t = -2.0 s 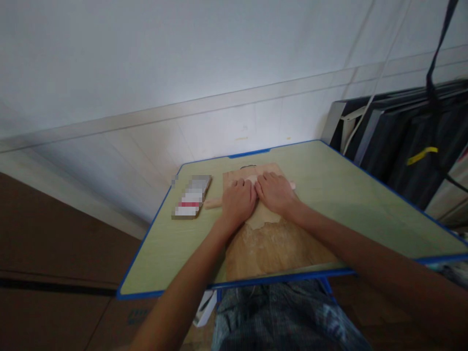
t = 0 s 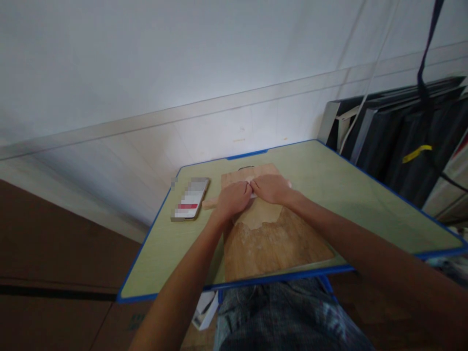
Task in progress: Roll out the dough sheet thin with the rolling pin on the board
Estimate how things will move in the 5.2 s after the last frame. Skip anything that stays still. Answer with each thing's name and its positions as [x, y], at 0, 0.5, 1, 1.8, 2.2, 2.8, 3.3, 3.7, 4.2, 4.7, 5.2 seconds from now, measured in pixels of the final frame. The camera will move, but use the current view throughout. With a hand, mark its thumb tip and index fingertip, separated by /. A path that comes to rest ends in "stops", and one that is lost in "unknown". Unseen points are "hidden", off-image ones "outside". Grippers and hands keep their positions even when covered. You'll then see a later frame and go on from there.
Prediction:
left hand: [248, 185]/[246, 193] [249, 185]/[247, 186] [244, 174]/[241, 178] [243, 175]/[241, 179] [247, 181]/[244, 184] [249, 186]/[247, 180] [246, 181]/[243, 186] [245, 179]/[242, 187] [245, 179]/[243, 186] stops
right hand: [253, 185]/[256, 191] [250, 180]/[252, 180] [246, 173]/[247, 175] [249, 174]/[250, 178] [250, 180]/[250, 180] [252, 185]/[250, 182] [250, 179]/[251, 184] [249, 177]/[251, 182] stops

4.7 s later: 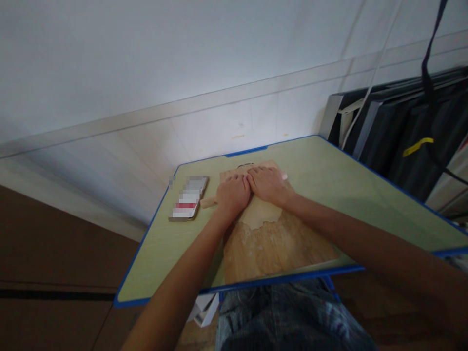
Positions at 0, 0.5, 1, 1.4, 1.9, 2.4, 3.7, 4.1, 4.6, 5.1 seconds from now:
wooden rolling pin: [249, 189] [250, 190] [250, 190] [250, 191] [249, 189] [249, 189] [243, 189] [246, 189] [250, 196] [254, 206]
right hand: [249, 176]/[250, 177] [250, 178]/[249, 178] [250, 179]/[252, 182] [250, 179]/[250, 178] [249, 178]/[252, 180] [249, 178]/[252, 180] [259, 173]/[256, 164] [266, 173]/[263, 170] [267, 188]/[269, 190] [276, 210]/[274, 198]

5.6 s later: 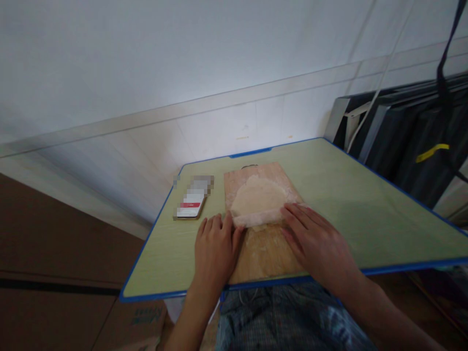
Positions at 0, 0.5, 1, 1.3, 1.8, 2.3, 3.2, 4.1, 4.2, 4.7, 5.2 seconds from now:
wooden rolling pin: [259, 217] [260, 225] [258, 224] [255, 221] [254, 225] [252, 226] [251, 224] [249, 220] [250, 226] [250, 223] [252, 227]
left hand: [240, 225]/[231, 215] [237, 245]/[236, 228] [236, 244]/[236, 226] [232, 245]/[232, 227] [233, 246]/[230, 231] [232, 246]/[229, 228] [232, 246]/[228, 228] [231, 245]/[227, 227] [232, 246]/[228, 229] stops
right hand: [286, 227]/[282, 211] [291, 236]/[280, 216] [271, 212]/[262, 197] [248, 194]/[246, 181] [253, 197]/[251, 182] [249, 196]/[249, 183] [245, 196]/[246, 183] [240, 194]/[243, 187] [245, 195]/[247, 192] [242, 198]/[243, 191] [245, 202]/[248, 198]

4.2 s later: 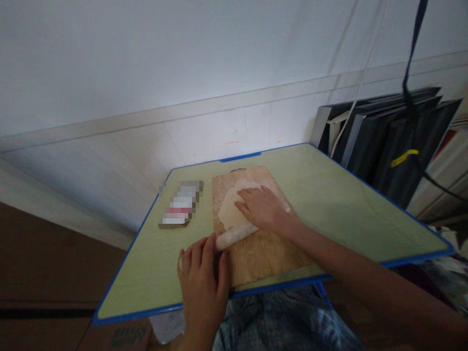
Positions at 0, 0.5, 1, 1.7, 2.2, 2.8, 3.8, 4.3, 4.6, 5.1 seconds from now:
wooden rolling pin: [241, 232] [240, 229] [242, 232] [244, 247] [246, 227] [239, 197] [234, 191] stops
left hand: [222, 254]/[218, 236] [222, 254]/[218, 236] [222, 256]/[220, 237] [224, 260]/[223, 241] [228, 244]/[225, 226] [219, 201]/[218, 208] [212, 181]/[210, 190] [213, 187]/[213, 195] [217, 188]/[215, 197] [218, 186]/[216, 195]
right hand: [235, 200]/[238, 197] [232, 203]/[233, 197] [236, 207]/[238, 203] [263, 249]/[253, 230] [261, 222]/[251, 208] [231, 174]/[235, 177] [236, 170]/[241, 172] [240, 175]/[241, 178] [241, 177]/[244, 180] [239, 170]/[244, 175]

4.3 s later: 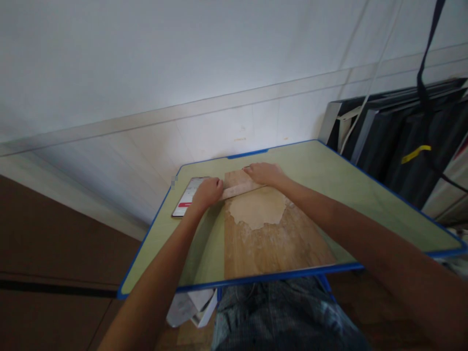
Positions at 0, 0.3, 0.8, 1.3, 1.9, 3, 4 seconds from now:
wooden rolling pin: [242, 188] [244, 188] [242, 186] [244, 187] [244, 187] [246, 201] [251, 193]
left hand: [221, 182]/[220, 190] [224, 183]/[222, 192] [225, 181]/[223, 191] [226, 180]/[224, 188] [228, 183]/[226, 187] [234, 205]/[229, 197] unknown
right hand: [246, 171]/[247, 174] [248, 173]/[250, 177] [246, 166]/[251, 171] [247, 171]/[249, 174] [248, 177]/[246, 168] [257, 196]/[252, 186] [262, 203]/[260, 199]

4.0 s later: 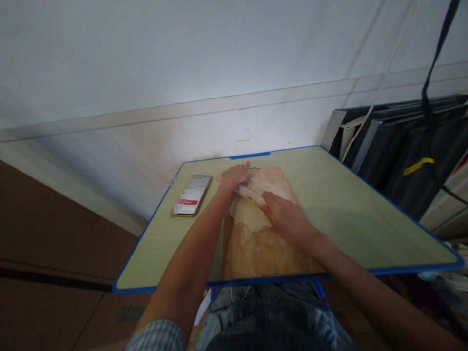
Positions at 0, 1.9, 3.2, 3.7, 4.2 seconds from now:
wooden rolling pin: [252, 195] [241, 205] [234, 206] [233, 207] [230, 212]
right hand: [263, 205]/[260, 201] [237, 235]/[243, 211] [209, 266]/[230, 220] [206, 266]/[226, 226] [217, 258]/[214, 238]

